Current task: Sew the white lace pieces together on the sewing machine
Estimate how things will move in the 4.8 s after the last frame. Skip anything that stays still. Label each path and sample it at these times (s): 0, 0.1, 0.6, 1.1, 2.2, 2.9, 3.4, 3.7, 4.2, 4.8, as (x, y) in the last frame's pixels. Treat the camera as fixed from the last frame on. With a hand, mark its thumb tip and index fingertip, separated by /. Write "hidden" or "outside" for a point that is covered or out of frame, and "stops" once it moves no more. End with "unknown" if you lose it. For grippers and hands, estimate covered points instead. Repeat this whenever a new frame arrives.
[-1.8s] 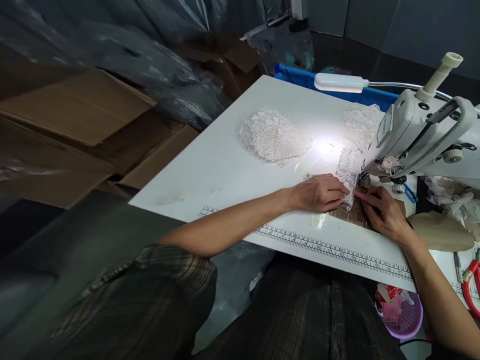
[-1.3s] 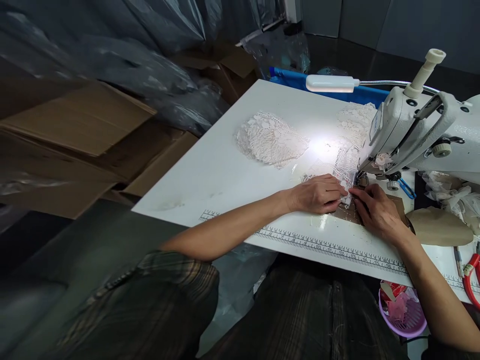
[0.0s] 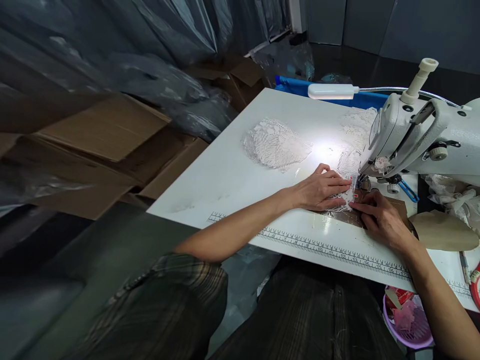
white lace piece: (343, 180) (343, 179) (343, 177) (346, 173) (346, 170) (345, 168) (345, 166) stops
left hand: (344, 202)/(351, 192) (344, 200)/(351, 190) (344, 201)/(350, 192) (349, 193)/(352, 191) (350, 194)/(356, 189) (352, 192)/(352, 193) (350, 193)/(353, 192) (352, 189)/(353, 188) (346, 193)/(349, 190) (353, 187)/(352, 190)
right hand: (361, 210)/(347, 205) (361, 211)/(347, 205) (361, 211)/(347, 205) (364, 210)/(347, 202) (363, 208)/(349, 200) (364, 206)/(350, 199) (362, 205)/(351, 195) (363, 201)/(353, 189) (373, 198)/(367, 188) (362, 206)/(352, 195)

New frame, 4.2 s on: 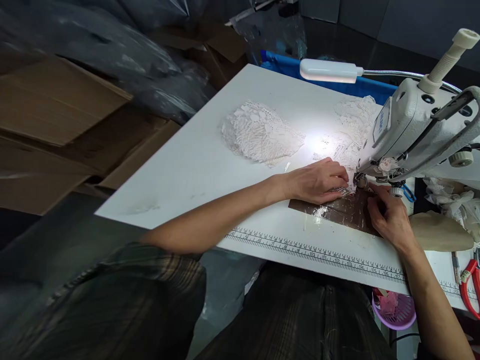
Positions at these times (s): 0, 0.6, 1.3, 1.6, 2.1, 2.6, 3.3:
left hand: (341, 192)/(345, 189) (349, 186)/(348, 189) (347, 188)/(345, 192) (347, 186)/(345, 190) (348, 187)/(346, 192) (344, 194)/(345, 195) (341, 195)/(346, 190)
right hand: (370, 198)/(363, 186) (358, 206)/(348, 193) (369, 198)/(359, 189) (366, 199)/(356, 187) (360, 204)/(349, 193) (361, 203)/(349, 191) (359, 203)/(351, 188)

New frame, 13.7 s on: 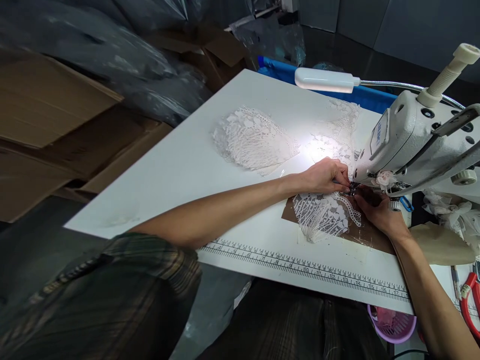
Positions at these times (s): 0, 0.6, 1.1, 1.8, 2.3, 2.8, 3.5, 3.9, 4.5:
white lace piece: (323, 213) (323, 213) (324, 213) (323, 211) (329, 211) stops
left hand: (349, 190)/(348, 194) (348, 189)/(348, 193) (349, 189)/(348, 193) (347, 184)/(349, 187) (340, 218)/(346, 205) (342, 216)/(343, 207) (341, 208)/(341, 212) (345, 210)/(340, 212) (340, 210)/(340, 212)

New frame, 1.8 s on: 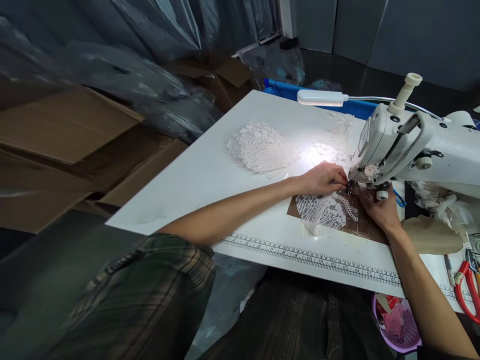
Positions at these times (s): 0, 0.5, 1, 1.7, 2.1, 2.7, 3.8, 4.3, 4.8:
white lace piece: (323, 210) (328, 209) (331, 206) (330, 206) (331, 206) (330, 206) (329, 199) (334, 192) (333, 193)
left hand: (343, 184)/(346, 187) (338, 214)/(344, 203) (340, 212)/(341, 204) (339, 205)/(339, 210) (342, 206)/(339, 210) (338, 206)/(339, 209) (337, 205)/(336, 198) (344, 201)/(340, 200) (337, 198)/(344, 196)

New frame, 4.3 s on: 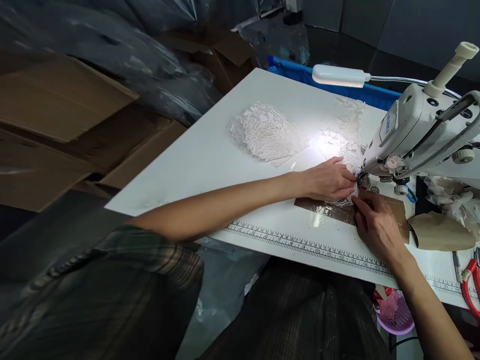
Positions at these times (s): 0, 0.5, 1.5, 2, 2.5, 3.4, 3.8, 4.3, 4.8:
white lace piece: (342, 184) (341, 185) (343, 182) (342, 181) (342, 180) (345, 178) (343, 177) (344, 173) (345, 173)
left hand: (353, 193)/(348, 193) (345, 191)/(353, 189) (345, 190)/(355, 189) (346, 188)/(354, 188) (345, 188)/(355, 190) (348, 186)/(351, 191) (348, 188)/(352, 192) (350, 183)/(351, 184) (352, 180)/(349, 185)
right hand: (360, 212)/(348, 199) (357, 210)/(346, 196) (358, 207)/(348, 196) (358, 209)/(348, 196) (358, 210)/(347, 195) (359, 207)/(349, 195) (358, 206)/(349, 193) (360, 200)/(352, 187) (376, 191)/(372, 192)

